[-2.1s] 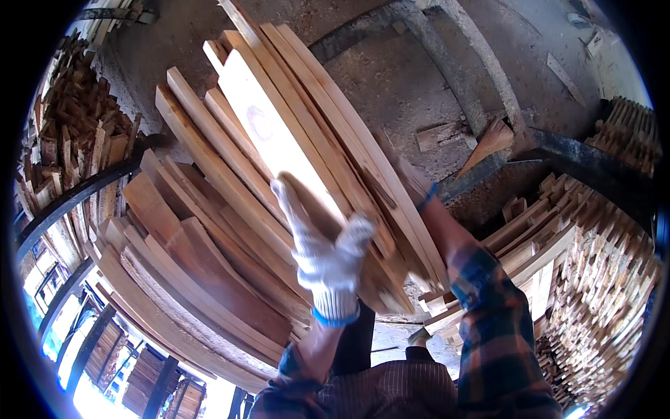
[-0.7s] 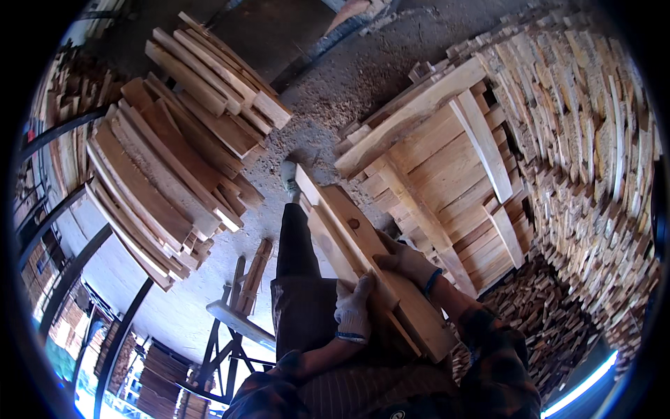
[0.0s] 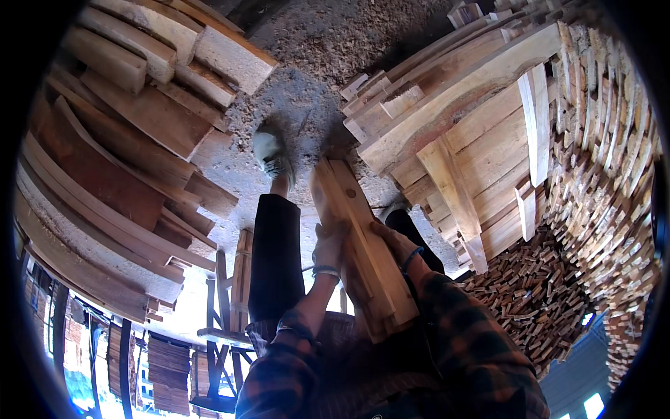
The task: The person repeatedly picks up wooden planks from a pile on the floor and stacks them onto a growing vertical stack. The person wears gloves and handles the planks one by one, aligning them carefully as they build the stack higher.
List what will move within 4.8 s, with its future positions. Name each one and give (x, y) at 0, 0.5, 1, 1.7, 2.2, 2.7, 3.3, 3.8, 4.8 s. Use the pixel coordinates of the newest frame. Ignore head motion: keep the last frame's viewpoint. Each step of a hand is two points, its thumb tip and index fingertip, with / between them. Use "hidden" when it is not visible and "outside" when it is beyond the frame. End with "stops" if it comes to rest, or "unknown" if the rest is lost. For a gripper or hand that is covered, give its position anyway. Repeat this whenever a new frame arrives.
bundle of wooden planks: (361, 246) (360, 270) (569, 228) (522, 173) (525, 170) (508, 164) (537, 190) (534, 177) (534, 168)
left hand: (342, 225)/(333, 227) (334, 275)/(303, 263) (529, 220)/(503, 152) (488, 137)/(476, 109) (469, 119)/(459, 90) (461, 115)/(447, 99) (490, 151)/(503, 119) (485, 122)/(494, 88) (516, 141)/(516, 94)
right hand: (376, 230)/(366, 227) (371, 271)/(360, 230) (529, 239)/(534, 201) (516, 191)/(505, 170) (510, 202)/(519, 186) (508, 187)/(497, 172) (508, 205)/(522, 199) (502, 198)/(501, 188) (482, 161)/(481, 156)

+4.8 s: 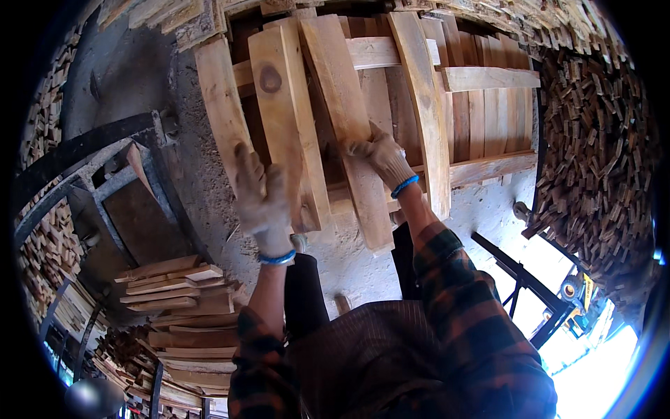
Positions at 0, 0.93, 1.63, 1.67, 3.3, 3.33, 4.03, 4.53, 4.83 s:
bundle of wooden planks: (335, 131) (325, 117) (346, 125) (334, 128) (338, 112) stops
pale wooden plank: (225, 120) (225, 120) (236, 154) (239, 153) (258, 155) stops
left hand: (277, 171)/(242, 152) (285, 158)/(272, 152) (234, 175)/(225, 168) (234, 170)/(229, 164) (199, 302)/(216, 307) (202, 301)/(219, 305) (189, 299)/(202, 302) (181, 302)/(198, 306) (190, 302)/(200, 316)
right hand: (349, 147)/(362, 128) (326, 161)/(358, 107) (406, 145)/(405, 108) (392, 147)/(394, 110) (164, 242)/(165, 226) (165, 244)/(165, 227) (159, 267)/(178, 250) (159, 289)/(173, 269) (165, 288)/(180, 271)

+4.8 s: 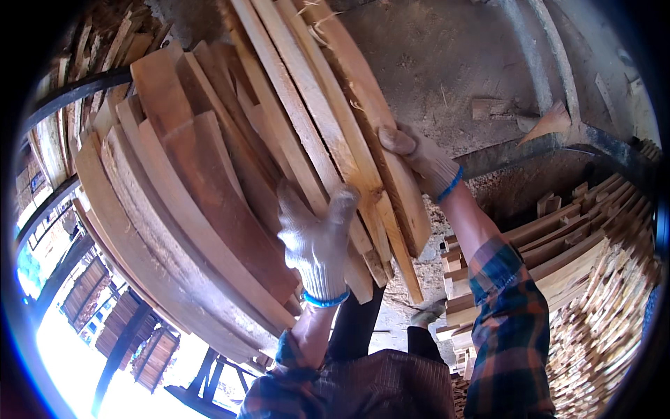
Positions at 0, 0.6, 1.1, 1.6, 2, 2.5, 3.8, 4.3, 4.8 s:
bundle of wooden planks: (335, 141) (379, 270) (438, 404) (409, 396) (403, 358) (400, 357) (513, 333) stops
left hand: (351, 196)/(286, 192) (343, 307)/(332, 269) (414, 408)/(410, 379) (391, 382)/(390, 375) (397, 361)/(390, 347) (380, 352)/(384, 344) (495, 351)/(517, 333) (497, 344)/(501, 326) (497, 336)/(500, 325)
right hand: (381, 135)/(371, 136) (420, 295)/(410, 277) (470, 407)/(461, 381) (429, 380)/(420, 375) (423, 350)/(417, 344) (417, 352)/(413, 341) (503, 347)/(515, 341) (507, 348)/(509, 333) (504, 355)/(511, 347)

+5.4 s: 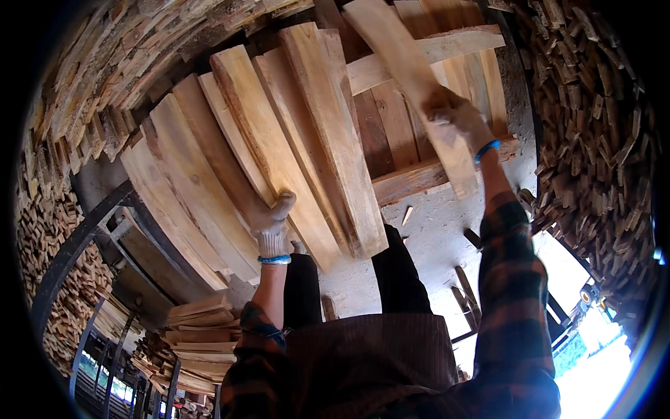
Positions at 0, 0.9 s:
bundle of wooden planks: (298, 152) (286, 157)
right hand: (421, 113)/(432, 80) (321, 170)/(332, 132)

